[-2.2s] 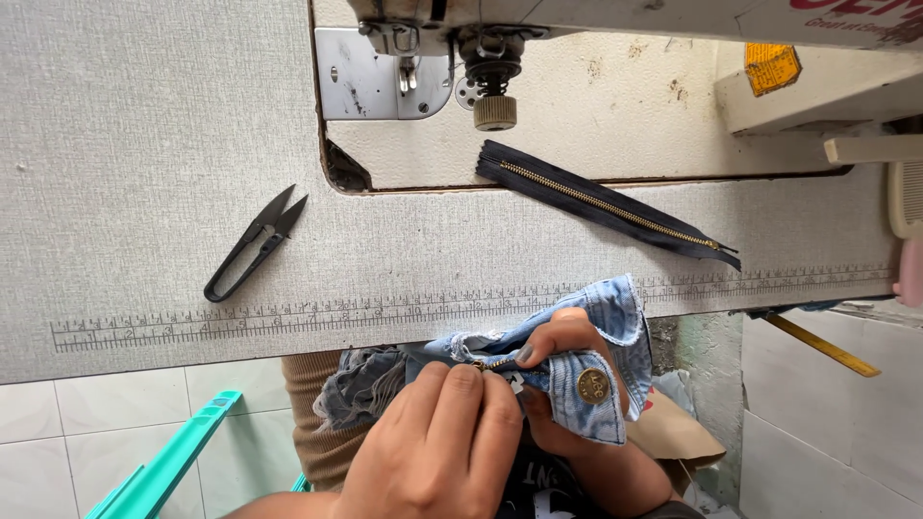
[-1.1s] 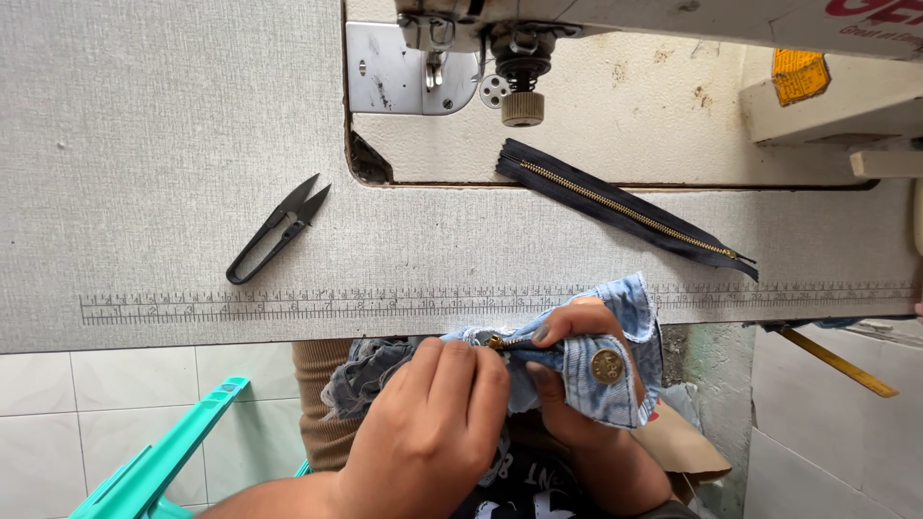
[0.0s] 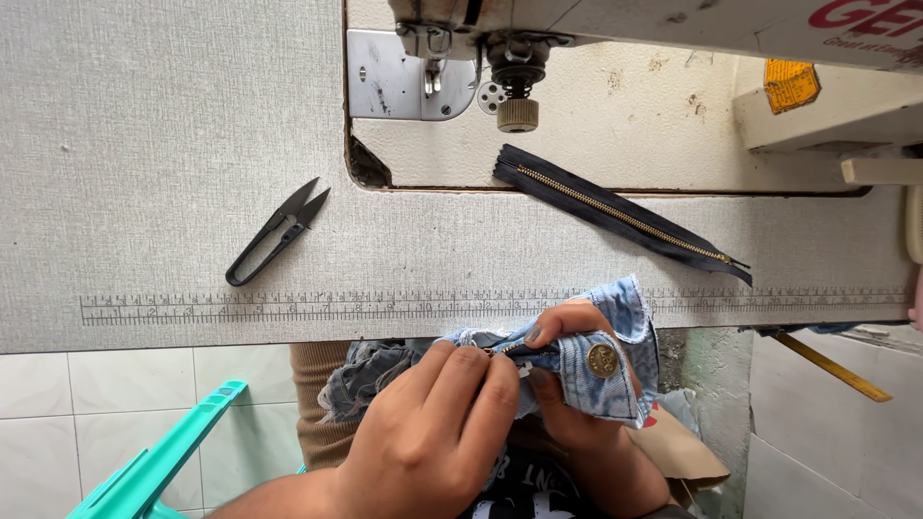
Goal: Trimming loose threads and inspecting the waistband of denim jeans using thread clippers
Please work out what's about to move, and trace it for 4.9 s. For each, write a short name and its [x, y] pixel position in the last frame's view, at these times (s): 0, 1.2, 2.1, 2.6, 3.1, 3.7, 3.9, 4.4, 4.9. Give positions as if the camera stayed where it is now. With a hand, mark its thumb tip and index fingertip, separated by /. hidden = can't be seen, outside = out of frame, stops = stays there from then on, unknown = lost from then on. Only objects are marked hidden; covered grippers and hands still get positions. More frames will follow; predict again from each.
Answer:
light blue denim jeans: [537, 355] [512, 371] [526, 377] [548, 369] [547, 371] [514, 380] [514, 378] [505, 388] [534, 390]
double-edge razor blade: [522, 371] hidden [407, 279] [407, 279] [407, 279] [407, 279] [410, 286] [396, 358] hidden
left hand: [508, 378]/[504, 361] [440, 322]/[439, 281] [514, 352]/[485, 371] [529, 349]/[519, 363] [545, 326]/[542, 356] [444, 373]/[407, 281] [429, 361]/[410, 292] [382, 361]/[398, 342] [493, 406]/[511, 384]
right hand: [539, 364]/[541, 341] [535, 365]/[532, 318] [548, 366]/[549, 298] [551, 377]/[574, 299] [553, 387]/[561, 354] [554, 386]/[565, 355] [556, 382]/[565, 351] [540, 397]/[552, 363] [522, 401]/[535, 370]

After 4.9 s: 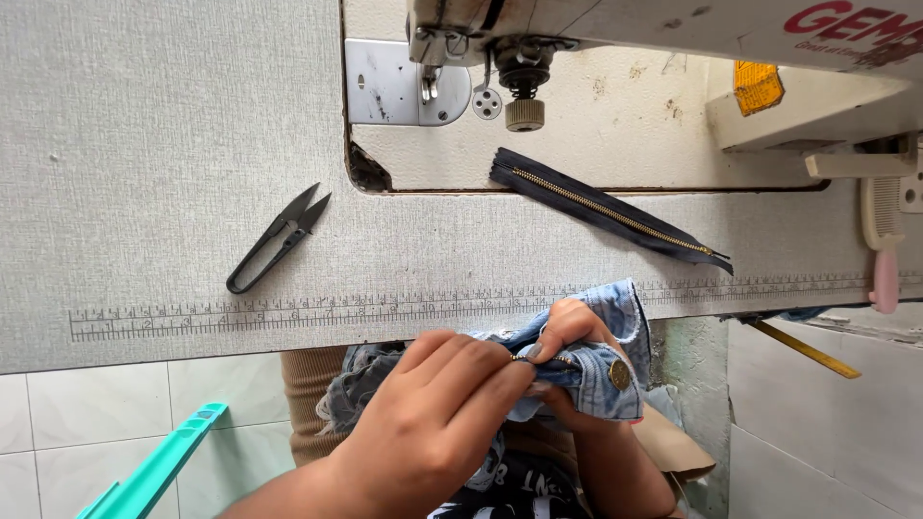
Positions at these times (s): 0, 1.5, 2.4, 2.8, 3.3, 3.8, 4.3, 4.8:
double-edge razor blade: hidden hidden [547, 375] [541, 377] [551, 367] [562, 357] [549, 364] [563, 359]
left hand: [515, 386]/[529, 365] [518, 376]/[520, 364] [533, 392]/[519, 376] [527, 395]/[510, 376] [526, 390]/[517, 390] [541, 383]/[526, 384] [527, 387]/[514, 374] [540, 384]/[528, 377]

